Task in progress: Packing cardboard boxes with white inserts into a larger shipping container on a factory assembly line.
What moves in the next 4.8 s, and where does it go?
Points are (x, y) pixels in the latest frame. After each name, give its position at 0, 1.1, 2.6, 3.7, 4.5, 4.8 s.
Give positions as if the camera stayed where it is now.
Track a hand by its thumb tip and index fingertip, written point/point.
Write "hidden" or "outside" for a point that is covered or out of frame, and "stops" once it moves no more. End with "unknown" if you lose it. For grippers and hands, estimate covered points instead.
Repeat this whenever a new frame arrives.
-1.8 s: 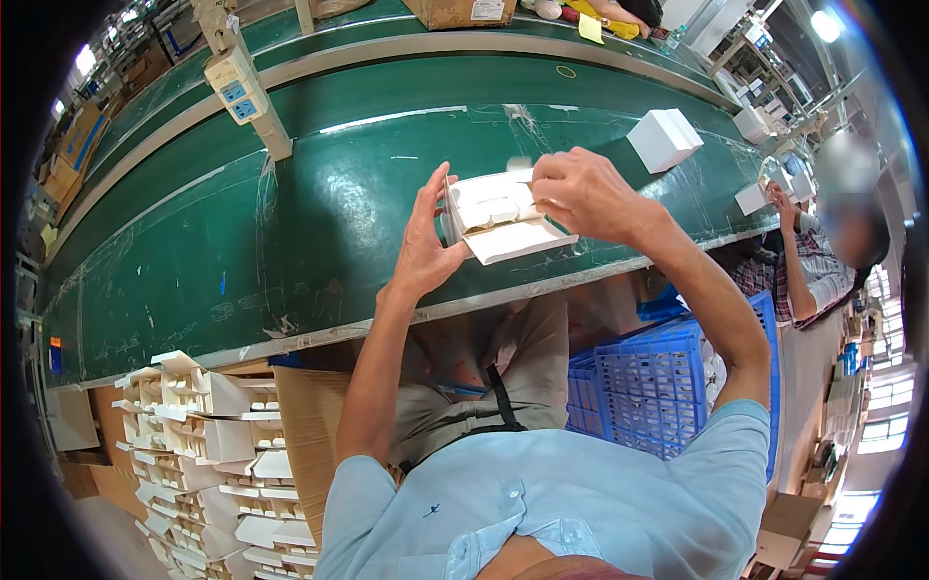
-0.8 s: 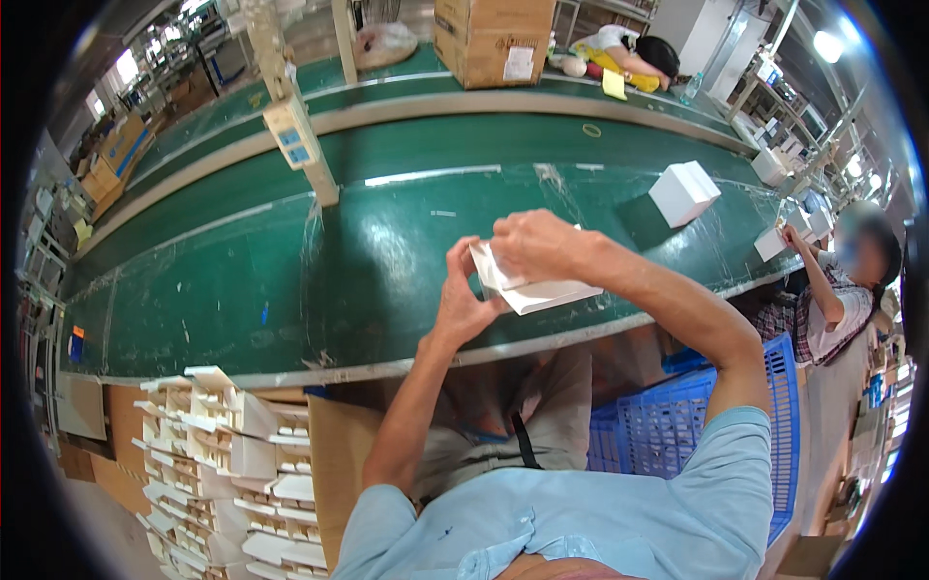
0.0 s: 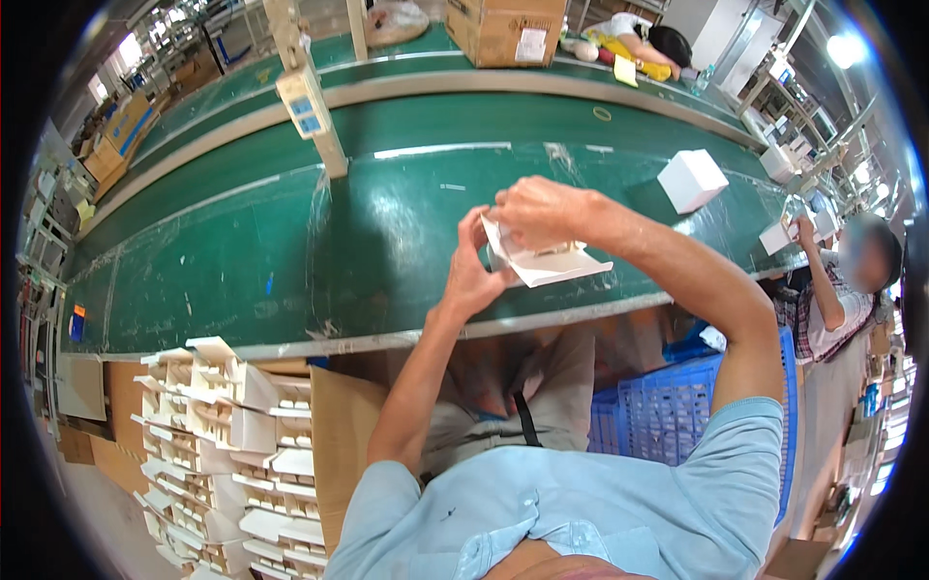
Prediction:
small white wrapped bulb: hidden hidden hidden hidden (765, 248) (776, 411)
left hand: (525, 269)/(484, 206) (521, 268)/(482, 202) (529, 265)/(532, 222) (512, 266)/(512, 233) (501, 267)/(505, 229) (517, 269)/(531, 239)
right hand: (518, 230)/(505, 217) (517, 224)/(496, 212) (529, 220)/(520, 205) (511, 228)/(517, 224) (786, 261)/(790, 247) (783, 412)/(791, 407)

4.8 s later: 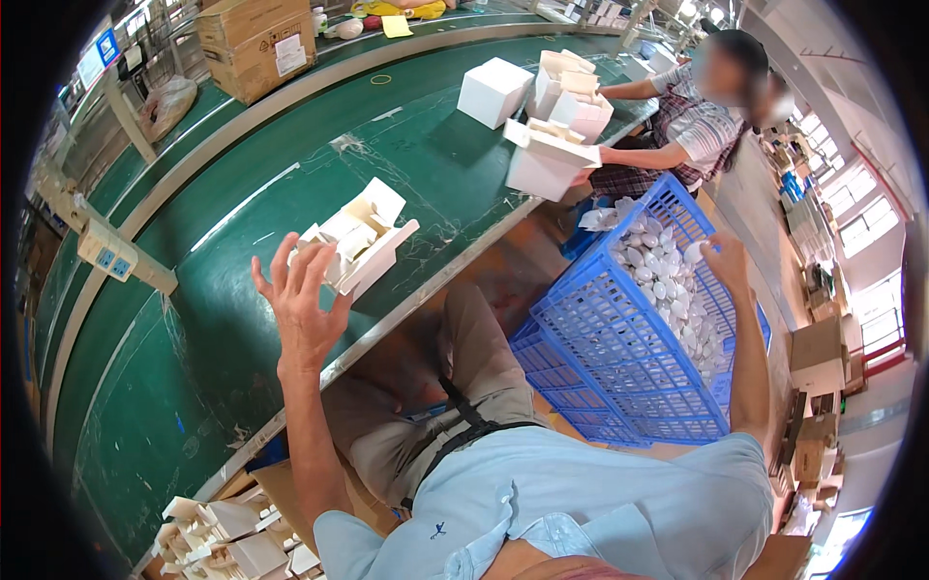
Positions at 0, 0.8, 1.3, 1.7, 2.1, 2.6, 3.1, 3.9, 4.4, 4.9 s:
white cardboard box with inserts: (357, 242) (349, 261) (354, 261) stops
left hand: (343, 283)/(334, 250) (329, 295)/(334, 256) (326, 295)/(337, 271) (324, 295)/(338, 263) (329, 292)/(339, 261) (324, 295)/(337, 264) (327, 290)/(336, 258) stops
right hand: (703, 249)/(709, 241) (343, 231)/(334, 229) (343, 234)/(336, 228) (339, 239)/(336, 229) (341, 238)/(319, 233) (331, 229)/(316, 227) (343, 229)/(345, 232) (328, 241)/(320, 236) (329, 236)/(329, 228) (327, 239)/(327, 235)

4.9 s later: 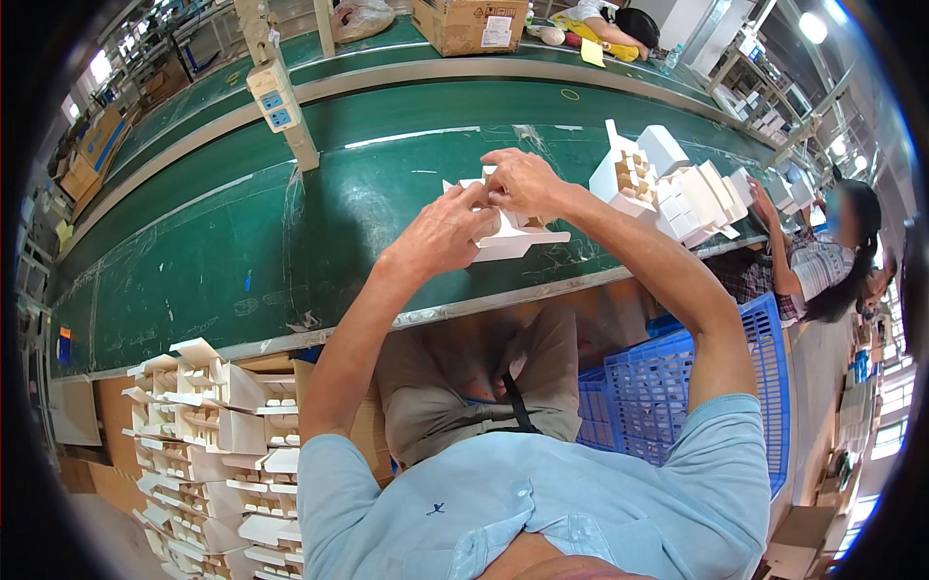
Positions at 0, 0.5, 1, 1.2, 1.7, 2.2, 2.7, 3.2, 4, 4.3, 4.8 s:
left hand: (468, 244)/(493, 215) (464, 228)/(489, 198) (482, 250)/(508, 218) (483, 248)/(506, 220) (477, 252)/(509, 217) (474, 252)/(513, 217) (471, 238)/(503, 218) (469, 236)/(502, 212) (465, 237)/(501, 213) (461, 247)/(502, 208) (460, 249)/(519, 207)
right hand: (493, 200)/(492, 197) (709, 178)/(714, 161) (745, 323)/(750, 309) (669, 236)/(666, 214) (536, 211)/(537, 210) (531, 197)/(529, 196) (516, 207)/(521, 197) (519, 204)/(519, 193) (501, 201)/(495, 187) (495, 192)/(497, 184) (513, 187)/(502, 188)

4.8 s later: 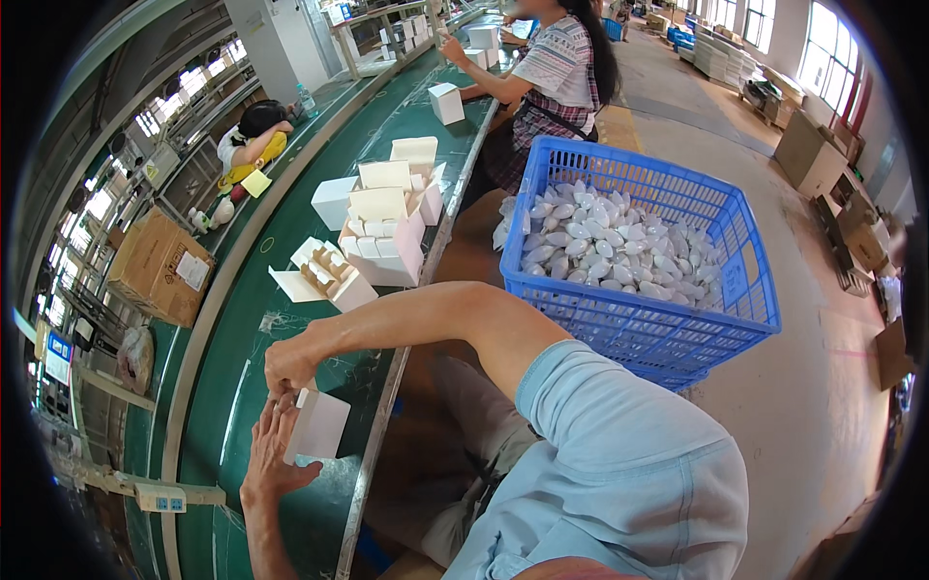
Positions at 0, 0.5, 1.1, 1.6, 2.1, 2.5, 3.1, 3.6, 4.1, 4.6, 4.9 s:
white cardboard box with inserts: (314, 423) (313, 413) (322, 409) (321, 418) (316, 411) (306, 410) (310, 402) outside outside outside outside
small white wrapped bulb: hidden hidden hidden hidden (296, 386) (347, 259) hidden hidden hidden hidden hidden
left hand: (313, 465)/(297, 406) (307, 438)/(291, 394) (323, 443)/(309, 409) (315, 441)/(304, 410) (310, 434)/(302, 408) (313, 443)/(292, 410) (335, 426)/(286, 420) outside outside outside outside
right hand: (290, 388)/(287, 397) (303, 389)/(289, 400) (297, 394)/(295, 394) (307, 394)/(302, 386) (296, 390)/(290, 383) (360, 251)/(348, 240) (458, 326)/(431, 317) (367, 551)/(345, 549) (328, 555)/(318, 563) (401, 573)/(396, 579) (416, 567)/(413, 570)

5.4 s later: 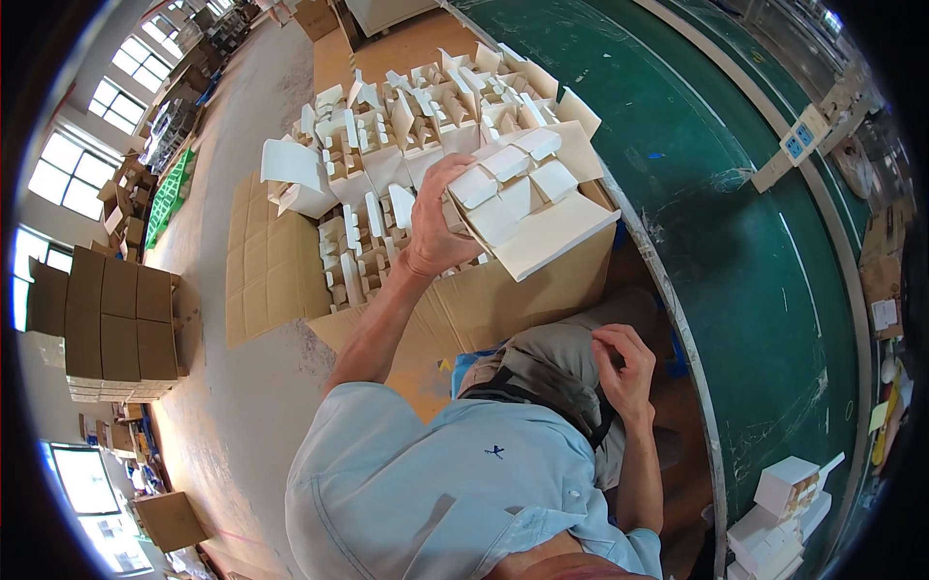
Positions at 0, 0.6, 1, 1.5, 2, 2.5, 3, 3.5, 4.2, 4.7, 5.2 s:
white cardboard box with inserts: (525, 196) (713, 289) (730, 310) (729, 347) (725, 369) (728, 363) (734, 359) (732, 360) (745, 354) stops
left hand: (505, 229)/(460, 164) (680, 306)/(694, 229) (699, 318)/(727, 276) (709, 349)/(732, 286) (704, 358)/(744, 310) (707, 350)/(743, 299) (714, 350)/(746, 299) (703, 357)/(741, 298) (721, 358)/(751, 304) (717, 361)/(751, 303) (726, 367)/(755, 308)
right hand: (598, 343)/(599, 334) (732, 363)/(763, 337) (723, 390)/(729, 379) (727, 397)/(733, 391) (739, 377)/(752, 368) (747, 367)/(754, 358) (748, 361)/(752, 357) (760, 359)/(760, 352) (749, 359)/(757, 353) stops

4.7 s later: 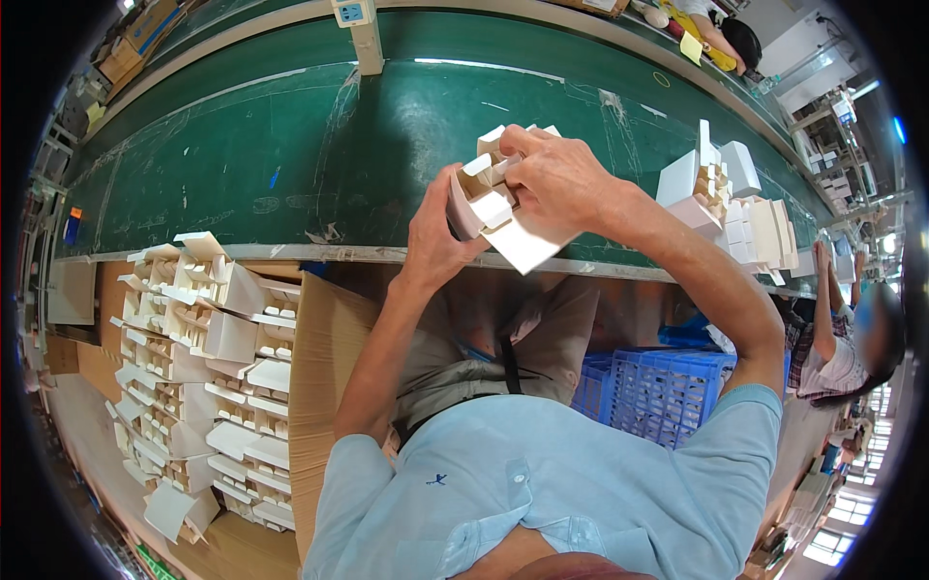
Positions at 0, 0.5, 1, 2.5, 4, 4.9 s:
white cardboard box with inserts: (507, 197) (511, 191) (513, 192) (511, 200) (533, 232) (536, 230)
left hand: (496, 234)/(458, 164) (509, 225)/(464, 165) (513, 222)/(465, 164) (499, 231)/(448, 180) (513, 254)/(483, 185) (518, 253)/(488, 181)
right hand: (523, 192)/(522, 193) (521, 198)/(517, 189) (535, 196)/(521, 181) (771, 433)/(777, 427) (556, 282)/(555, 260) (541, 247)/(522, 221)

